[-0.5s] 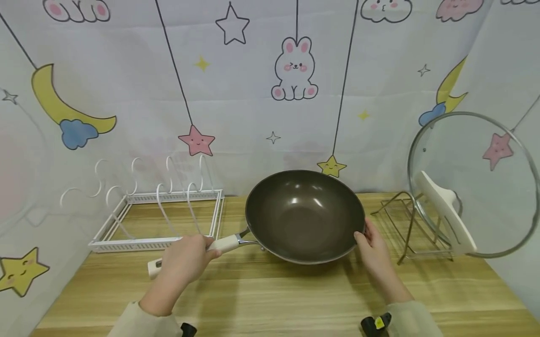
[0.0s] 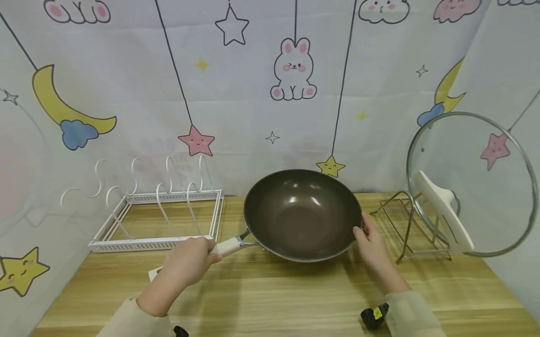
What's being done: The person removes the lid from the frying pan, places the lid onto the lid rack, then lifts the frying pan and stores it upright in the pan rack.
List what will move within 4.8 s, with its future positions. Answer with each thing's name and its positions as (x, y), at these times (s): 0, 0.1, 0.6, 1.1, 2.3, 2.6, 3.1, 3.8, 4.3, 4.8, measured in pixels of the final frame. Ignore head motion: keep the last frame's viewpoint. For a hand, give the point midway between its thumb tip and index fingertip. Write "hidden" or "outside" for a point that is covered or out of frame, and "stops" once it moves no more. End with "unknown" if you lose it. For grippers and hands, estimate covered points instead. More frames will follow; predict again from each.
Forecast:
left hand: (214, 258) (214, 259) (214, 264) (214, 272) (226, 270) (226, 271) (224, 273) (227, 275) (240, 289) (242, 291)
right hand: (353, 215) (354, 215) (353, 212) (351, 212) (347, 206) (346, 205) (344, 204) (343, 207) (341, 203) (340, 203)

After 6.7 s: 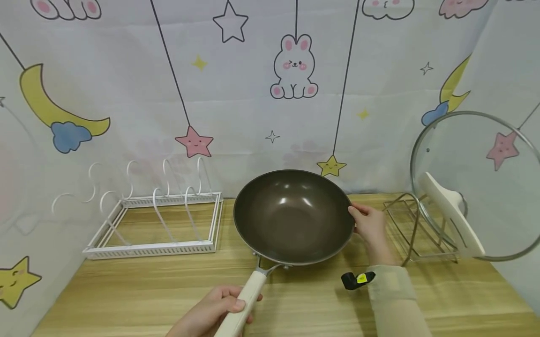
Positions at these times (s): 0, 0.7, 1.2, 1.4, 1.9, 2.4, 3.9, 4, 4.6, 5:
left hand: (248, 300) (246, 301) (247, 300) (249, 299) (255, 304) (263, 307) (275, 310) stops

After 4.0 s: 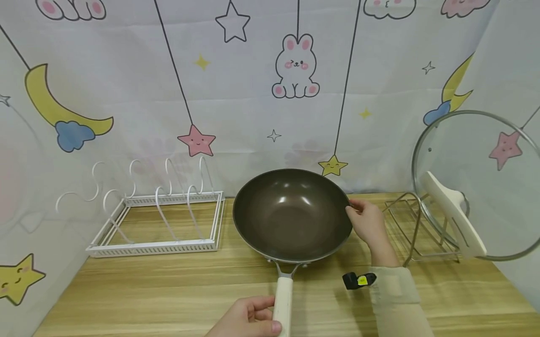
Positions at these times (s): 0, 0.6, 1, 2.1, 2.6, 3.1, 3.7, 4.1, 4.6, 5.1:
left hand: (276, 308) (277, 310) (277, 310) (284, 313) (285, 314) (286, 315) (289, 315) stops
right hand: (342, 201) (344, 202) (346, 202) (347, 203) (346, 201) (342, 207) (337, 208) (333, 212) (321, 219) (305, 233)

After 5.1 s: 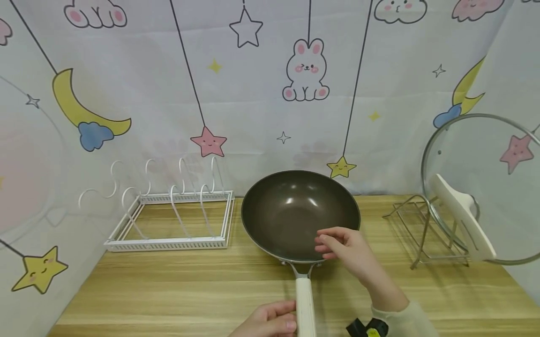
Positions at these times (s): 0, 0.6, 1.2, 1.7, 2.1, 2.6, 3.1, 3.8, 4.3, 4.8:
left hand: (298, 312) (299, 312) (302, 318) (301, 316) (302, 318) (309, 323) (313, 313) (313, 303) unknown
right hand: (314, 232) (305, 252) (305, 261) (304, 269) (298, 277) (292, 276) (288, 266) (281, 262) stops

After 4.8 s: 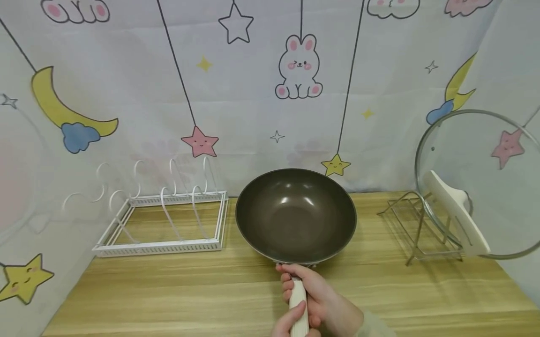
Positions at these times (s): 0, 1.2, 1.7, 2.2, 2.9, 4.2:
dark frying pan with cream handle: (296, 217) (296, 217) (296, 217) (296, 218) (294, 214) (300, 206)

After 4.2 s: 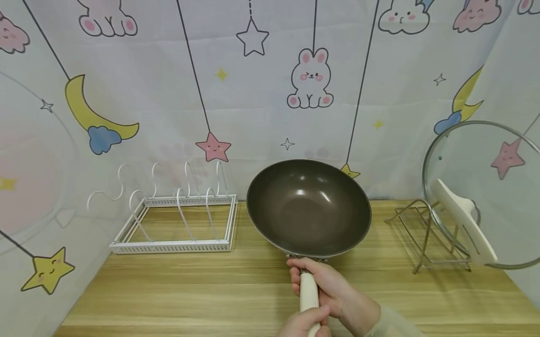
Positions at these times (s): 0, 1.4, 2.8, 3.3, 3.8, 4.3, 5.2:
dark frying pan with cream handle: (309, 209) (309, 205) (310, 188) (311, 188) (311, 187) (309, 184) (302, 185)
left hand: (319, 312) (321, 312) (322, 309) (320, 311) (327, 311) (330, 310) (335, 311)

